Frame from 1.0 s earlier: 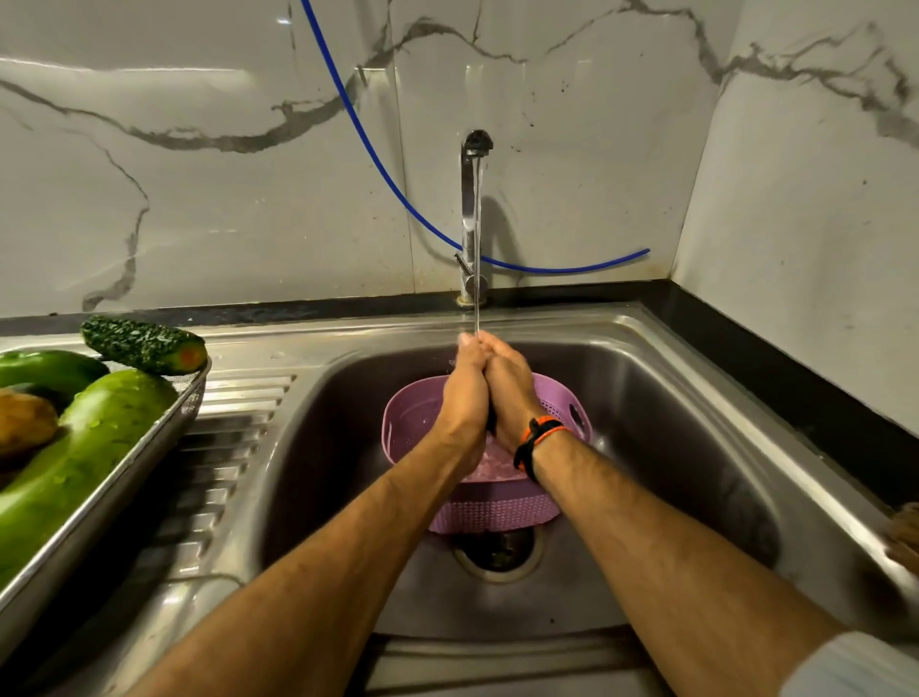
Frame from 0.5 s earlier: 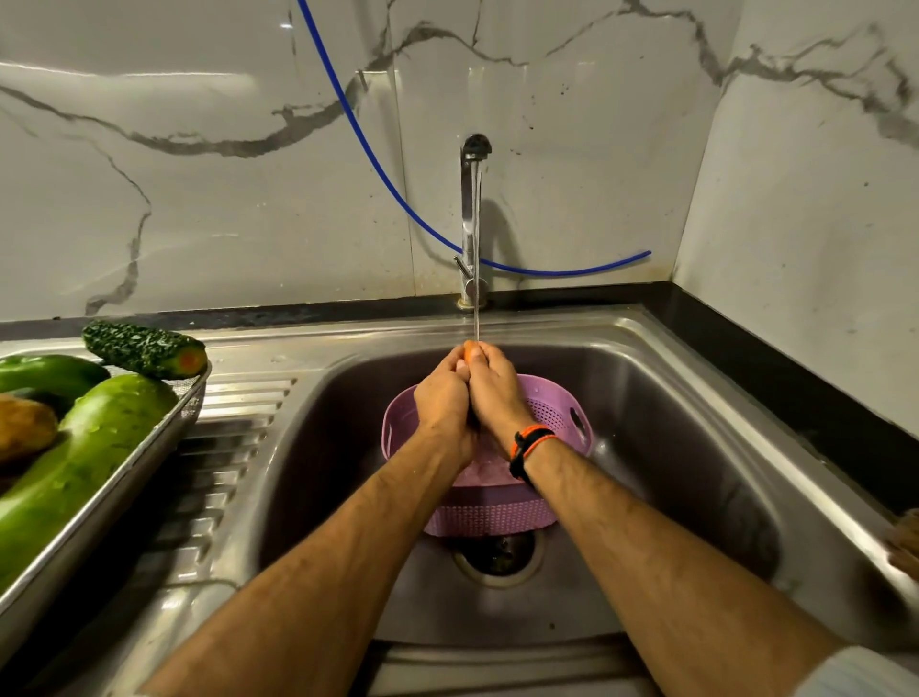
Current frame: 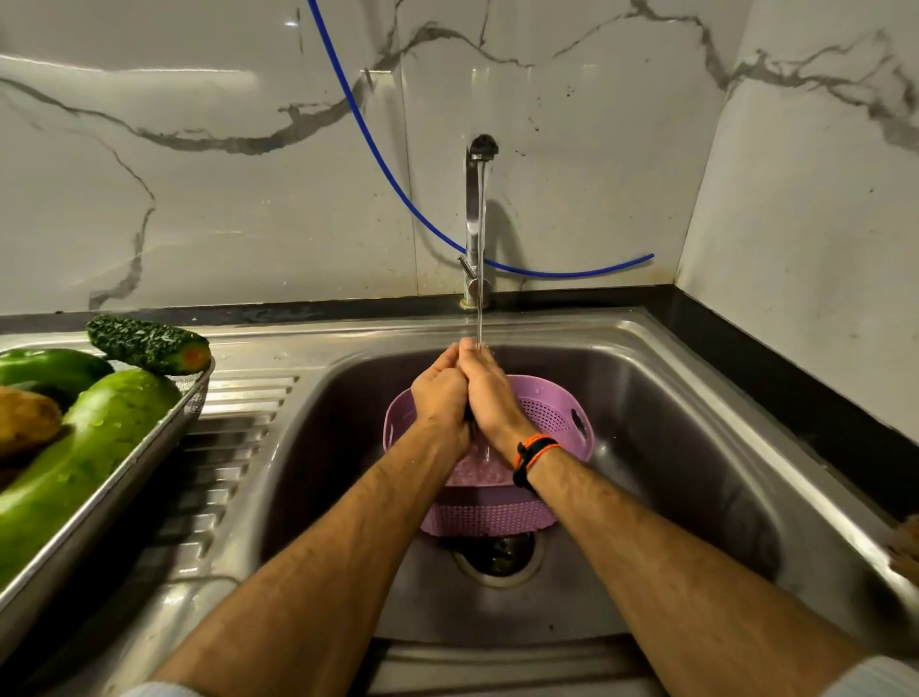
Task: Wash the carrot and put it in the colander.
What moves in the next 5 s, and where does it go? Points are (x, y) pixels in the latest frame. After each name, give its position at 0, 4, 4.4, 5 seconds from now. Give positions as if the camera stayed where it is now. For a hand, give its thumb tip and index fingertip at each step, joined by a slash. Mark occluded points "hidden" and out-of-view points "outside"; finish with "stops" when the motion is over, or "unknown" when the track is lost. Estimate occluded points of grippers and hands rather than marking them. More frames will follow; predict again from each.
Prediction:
right hand: (464, 344)/(465, 338) (494, 352)/(497, 327) unknown

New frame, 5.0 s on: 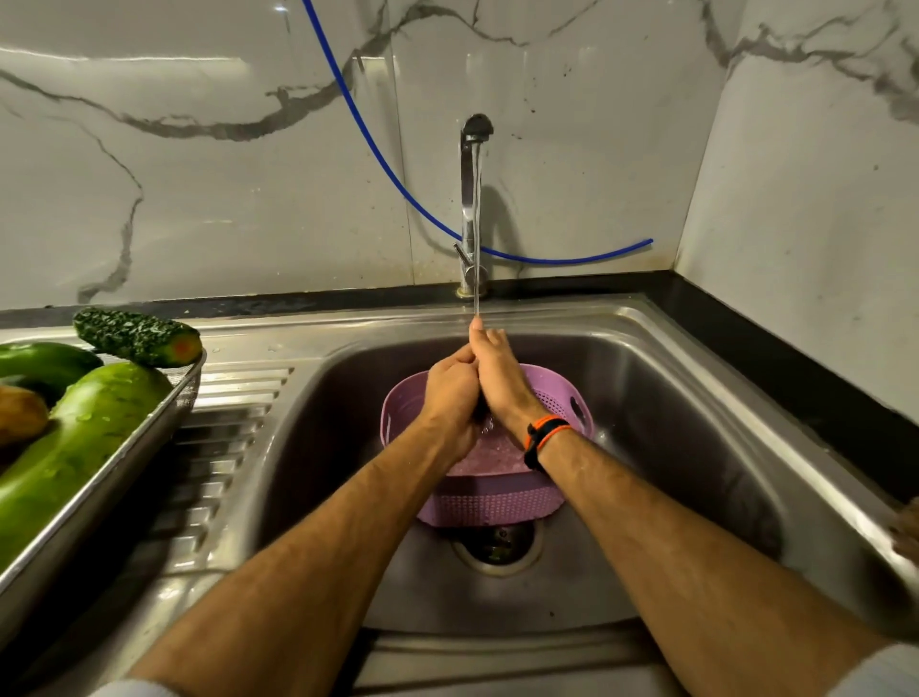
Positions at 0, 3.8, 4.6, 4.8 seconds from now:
left hand: (476, 342)/(486, 350) (467, 356)/(478, 349) (450, 328)/(485, 341) (471, 376)/(460, 356)
right hand: (469, 318)/(474, 325) (476, 319)/(439, 353) (531, 314)/(484, 334) (496, 328)/(464, 344)

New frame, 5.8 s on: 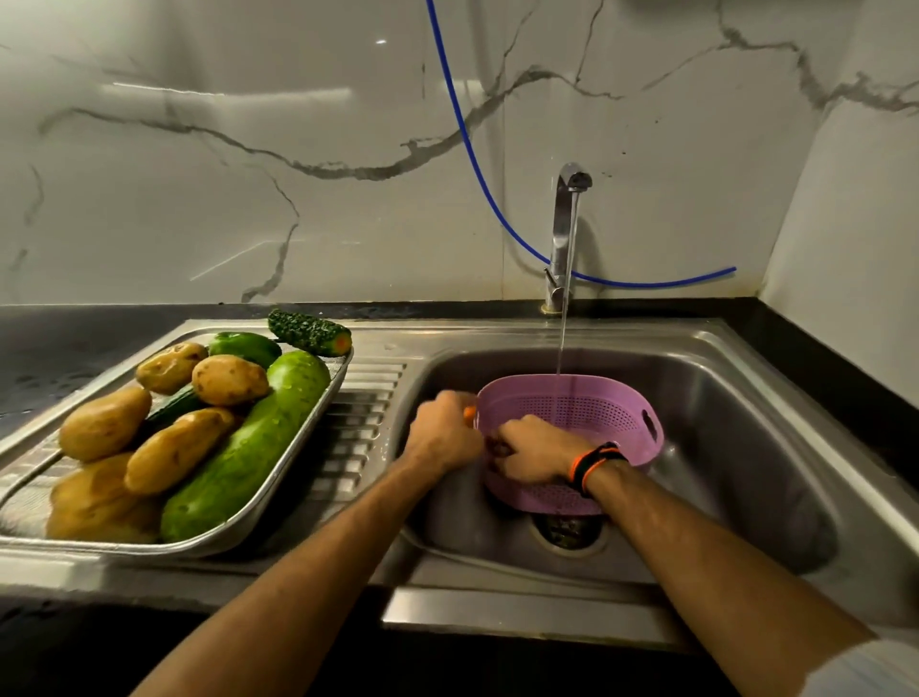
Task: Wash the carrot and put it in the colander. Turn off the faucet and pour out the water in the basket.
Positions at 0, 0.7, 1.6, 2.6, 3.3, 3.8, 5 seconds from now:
orange carrot: (470, 414) (461, 402) (179, 315) hidden (187, 362) stops
left hand: (474, 433)/(480, 402) (463, 428)/(464, 383) (192, 350)/(192, 294) (270, 356)/(260, 321) (527, 431)/(504, 391) (549, 405)/(535, 390) (511, 441)/(483, 441)
right hand: (490, 464)/(499, 457) (489, 466)/(505, 464) (254, 387)/(263, 351) (315, 380)/(329, 341) (578, 415)/(588, 379) (564, 322)/(578, 316) (610, 420)/(629, 444)

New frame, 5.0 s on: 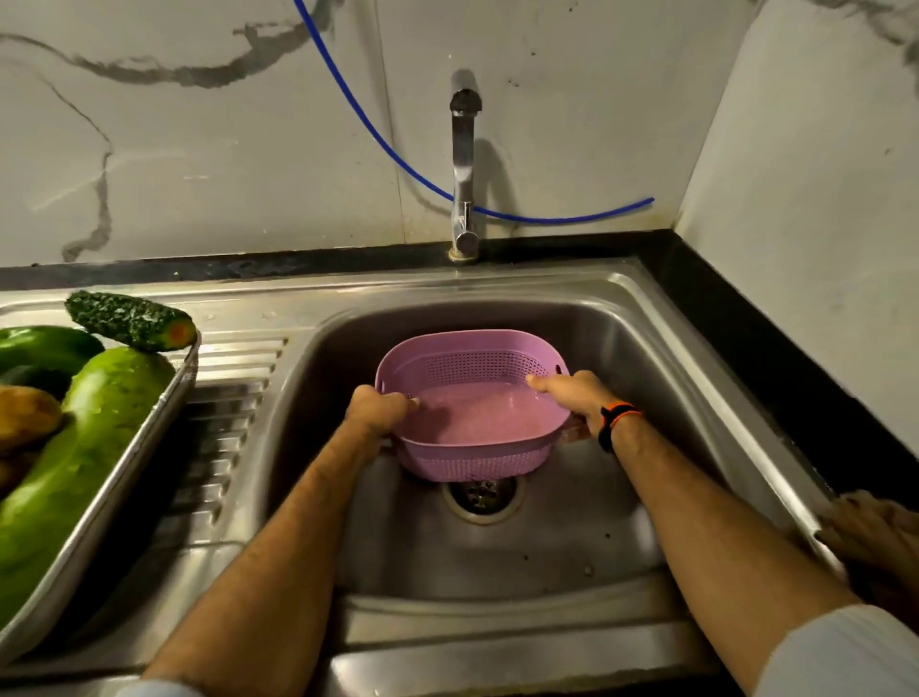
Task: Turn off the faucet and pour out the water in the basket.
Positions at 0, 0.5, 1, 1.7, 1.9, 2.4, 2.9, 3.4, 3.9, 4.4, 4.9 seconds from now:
pink plastic basket: (472, 404) (478, 358) (472, 291) (455, 338) (458, 298) (467, 357) (482, 306) (399, 230) (150, 127) (129, 200) (138, 216)
left hand: (420, 409)/(391, 409) (355, 314)/(393, 351) (341, 361)/(347, 283) (382, 313)/(353, 304) (386, 287)/(348, 260) (398, 335)/(361, 327) (397, 325)/(343, 299) (295, 245)/(264, 230) (46, 126)/(61, 129) (48, 203)/(54, 201) (49, 211)/(67, 214)
right hand: (522, 377)/(542, 396) (597, 295)/(557, 330) (650, 231)/(606, 244) (559, 296)/(550, 297) (574, 274)/(573, 276) (560, 318)/(564, 322) (598, 295)/(587, 293) (515, 220)/(525, 206) (234, 126)/(277, 109) (175, 179)/(252, 191) (193, 210)/(254, 208)

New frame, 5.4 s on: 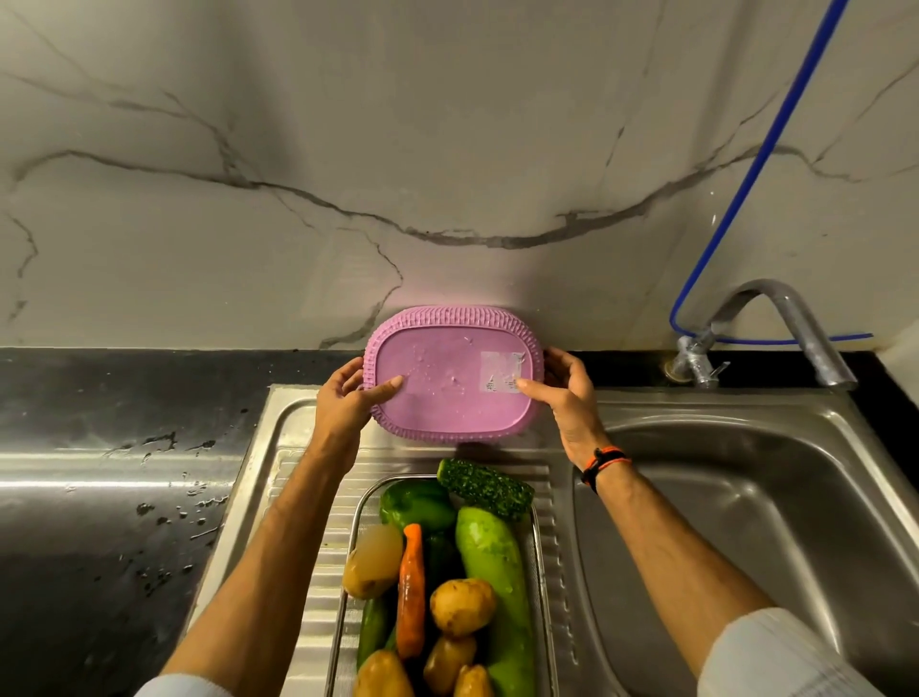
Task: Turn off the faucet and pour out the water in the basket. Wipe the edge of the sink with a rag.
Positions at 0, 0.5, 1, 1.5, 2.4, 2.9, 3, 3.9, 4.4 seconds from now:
pink plastic basket: (454, 374) (441, 360) stops
brown rag: outside outside outside outside outside outside outside (861, 410) outside
left hand: (400, 384)/(373, 359) (461, 393)/(415, 357) (869, 594)/(809, 531) outside outside outside/(891, 495) outside/(874, 473) (914, 487)/(854, 445) outside
right hand: (517, 383)/(542, 354) (587, 413)/(614, 380) (895, 604)/outside outside outside outside outside (863, 415)/(870, 389) outside

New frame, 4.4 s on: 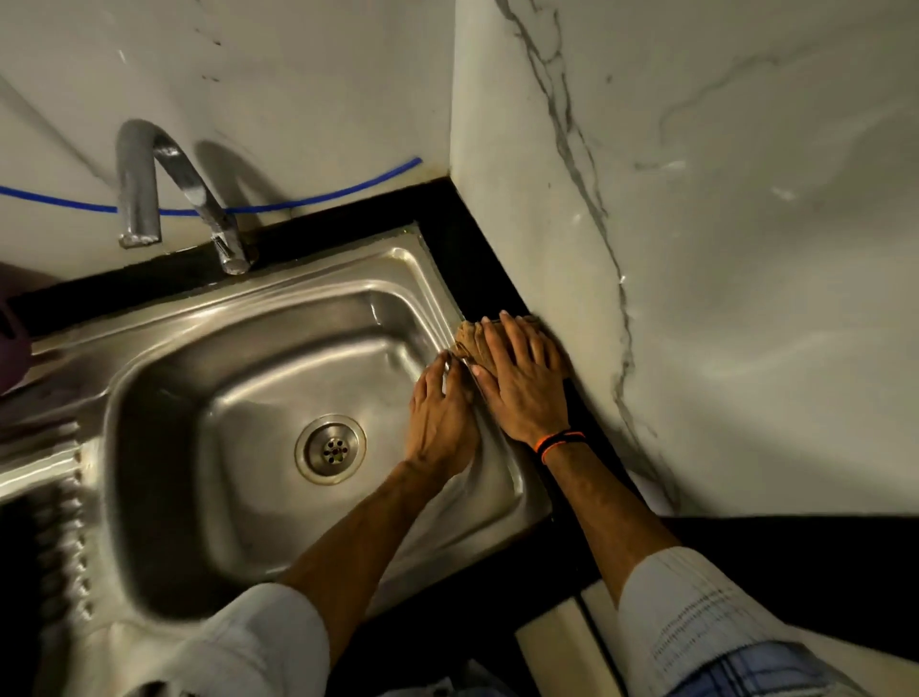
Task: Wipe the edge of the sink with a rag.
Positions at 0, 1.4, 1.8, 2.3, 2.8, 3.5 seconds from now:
brown rag: (505, 349) outside outside outside outside (333, 682)
left hand: (467, 387)/(454, 350) outside/(202, 657) outside outside outside (304, 653)/(304, 589)
right hand: (479, 366)/(492, 325) outside/(301, 631) outside (47, 681)/(81, 602) outside (355, 652)/(361, 590)

